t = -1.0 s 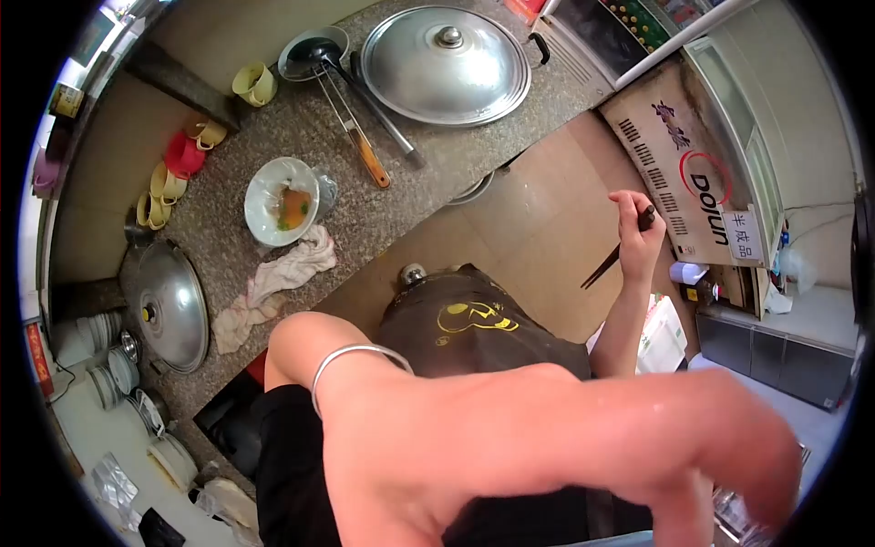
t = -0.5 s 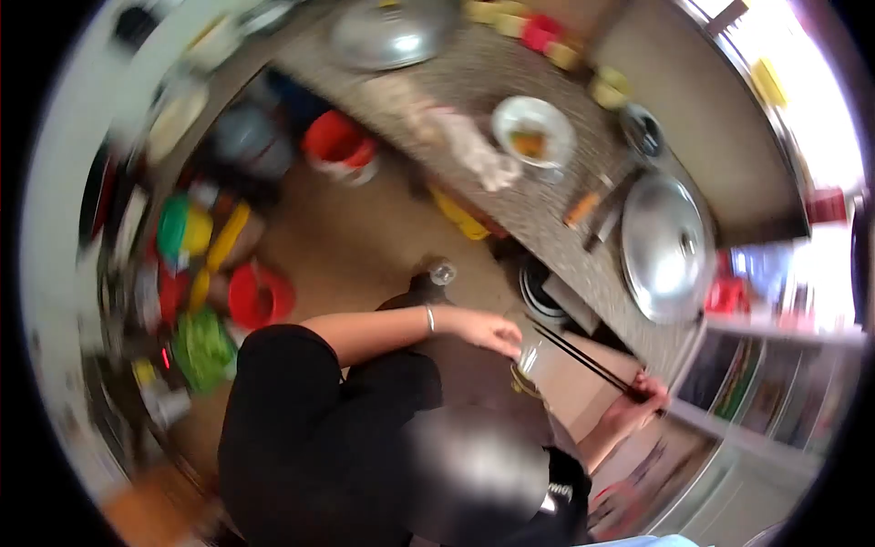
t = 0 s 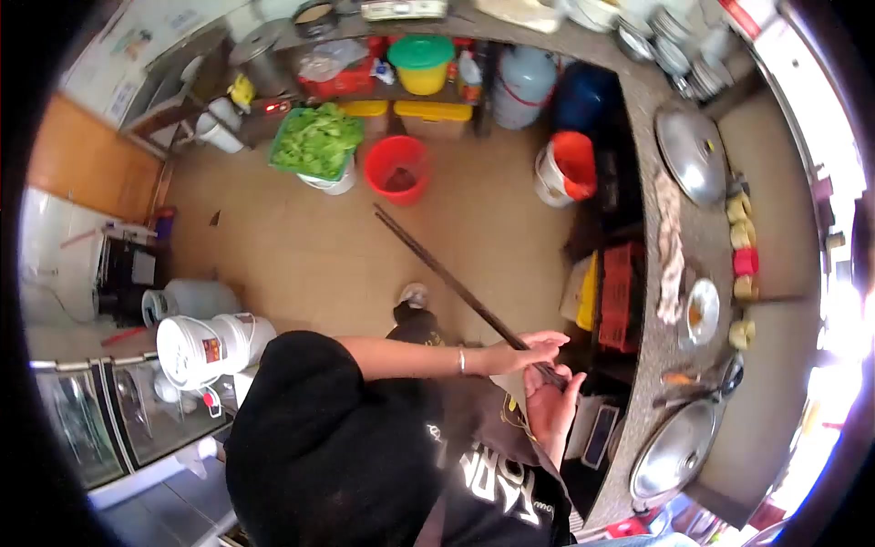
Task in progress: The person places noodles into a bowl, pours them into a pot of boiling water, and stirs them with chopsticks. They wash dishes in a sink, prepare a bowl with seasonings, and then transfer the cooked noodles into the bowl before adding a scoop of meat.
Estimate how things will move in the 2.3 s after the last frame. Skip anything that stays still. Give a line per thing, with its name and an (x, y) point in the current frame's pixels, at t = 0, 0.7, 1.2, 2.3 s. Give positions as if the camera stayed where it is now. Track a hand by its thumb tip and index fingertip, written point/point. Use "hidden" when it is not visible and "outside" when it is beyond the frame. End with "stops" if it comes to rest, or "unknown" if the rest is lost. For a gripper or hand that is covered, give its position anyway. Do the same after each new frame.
pair of long dark chopsticks: (470, 299) (171, 221) (128, 269) (124, 260)
left hand: (554, 352)/(565, 342) (191, 189)/(203, 178) (130, 220)/(135, 210) (127, 284)/(133, 290)
right hand: (586, 376)/(561, 374) (210, 179)/(212, 190) (142, 206)/(146, 210) (108, 338)/(111, 340)

